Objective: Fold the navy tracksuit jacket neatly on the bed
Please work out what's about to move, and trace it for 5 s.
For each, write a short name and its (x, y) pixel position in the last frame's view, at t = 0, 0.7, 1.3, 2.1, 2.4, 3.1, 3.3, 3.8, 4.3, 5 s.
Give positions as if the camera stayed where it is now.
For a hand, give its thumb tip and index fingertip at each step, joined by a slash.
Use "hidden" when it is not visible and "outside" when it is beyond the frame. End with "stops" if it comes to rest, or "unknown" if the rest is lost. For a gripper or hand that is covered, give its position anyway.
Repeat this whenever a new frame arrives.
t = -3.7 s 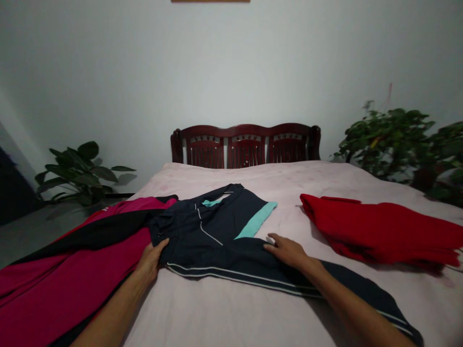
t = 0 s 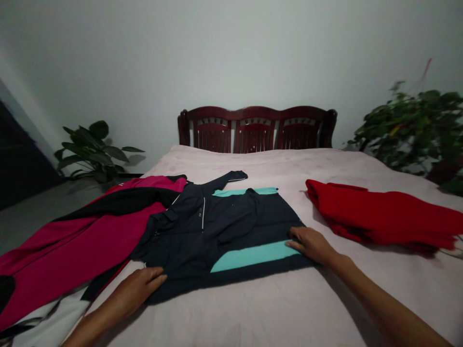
navy tracksuit jacket: (221, 234) (220, 235) (223, 234) (228, 234) (227, 236) (244, 250) (247, 249) (243, 243) (242, 238) (242, 248)
left hand: (164, 275)/(157, 287) (178, 261)/(176, 254) (180, 269)/(193, 265) (166, 281)/(182, 281) (157, 300)/(178, 284) (167, 315)/(195, 293) (216, 269)/(222, 250) (205, 219)/(208, 218) (211, 192)/(204, 195) (213, 214)/(209, 220)
right hand: (289, 238)/(294, 240) (286, 239)/(282, 233) (236, 215)/(231, 214) (319, 252)/(301, 243) (336, 264)/(306, 249) (361, 299)/(334, 280) (292, 260)/(280, 239) (292, 222)/(288, 220) (262, 202)/(258, 196) (278, 221)/(273, 219)

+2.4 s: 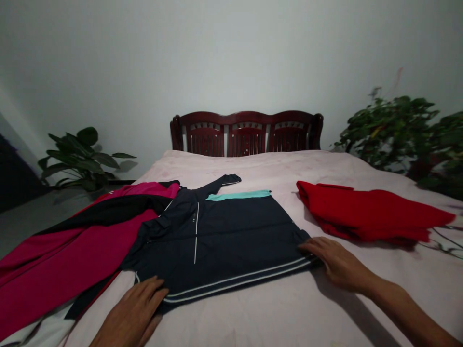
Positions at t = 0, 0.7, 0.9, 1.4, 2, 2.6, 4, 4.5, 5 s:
navy tracksuit jacket: (221, 241) (239, 254) (241, 253) (238, 247) (237, 242) (237, 252) (237, 252) (238, 256) (239, 259)
left hand: (150, 312)/(172, 294) (161, 327)/(189, 302) (211, 275)/(217, 256) (199, 225)/(202, 223) (205, 197)/(198, 200) (207, 219)/(203, 225) (206, 228)/(209, 232) (204, 224)/(200, 233) (202, 227)/(201, 233)
right hand: (327, 263)/(299, 250) (352, 296)/(327, 279) (285, 261)/(273, 241) (285, 223)/(282, 221) (256, 204)/(252, 199) (271, 223)/(267, 222) (265, 193)/(265, 188) (293, 209)/(295, 205) (300, 214)/(302, 209)

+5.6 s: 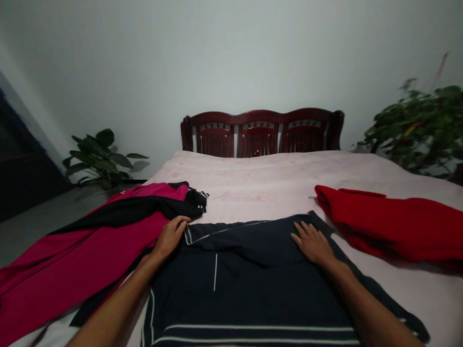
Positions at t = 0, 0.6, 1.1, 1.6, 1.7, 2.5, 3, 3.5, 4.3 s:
left hand: (186, 223)/(191, 223) (166, 240)/(174, 228) (182, 263)/(188, 266) (178, 276)/(174, 293) (181, 282)/(173, 296) (166, 278)/(180, 267) (201, 284)/(206, 277) (217, 276)/(236, 267) (261, 255)/(272, 252)
right hand: (293, 234)/(295, 223) (251, 255)/(245, 238) (212, 346)/(203, 291) (218, 277)/(224, 278) (218, 275)/(224, 276) (277, 271)/(270, 256) (321, 264)/(318, 266) (325, 250)/(309, 238) (337, 243)/(336, 252)

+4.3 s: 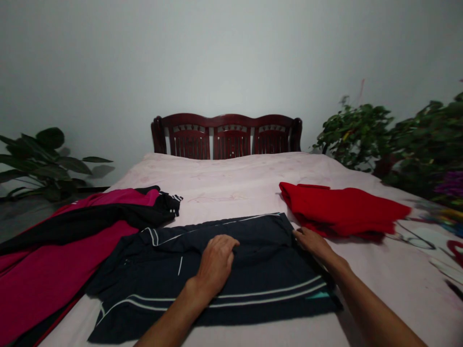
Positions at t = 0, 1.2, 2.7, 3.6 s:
navy tracksuit jacket: (213, 268) (188, 276) (252, 267) (207, 274)
left hand: (229, 249)/(240, 245) (192, 258)/(202, 245) (245, 239)/(247, 227) (193, 274)/(192, 251)
right hand: (294, 229)/(294, 237) (196, 247)/(197, 232) (266, 217)/(258, 214) (219, 257)/(226, 234)

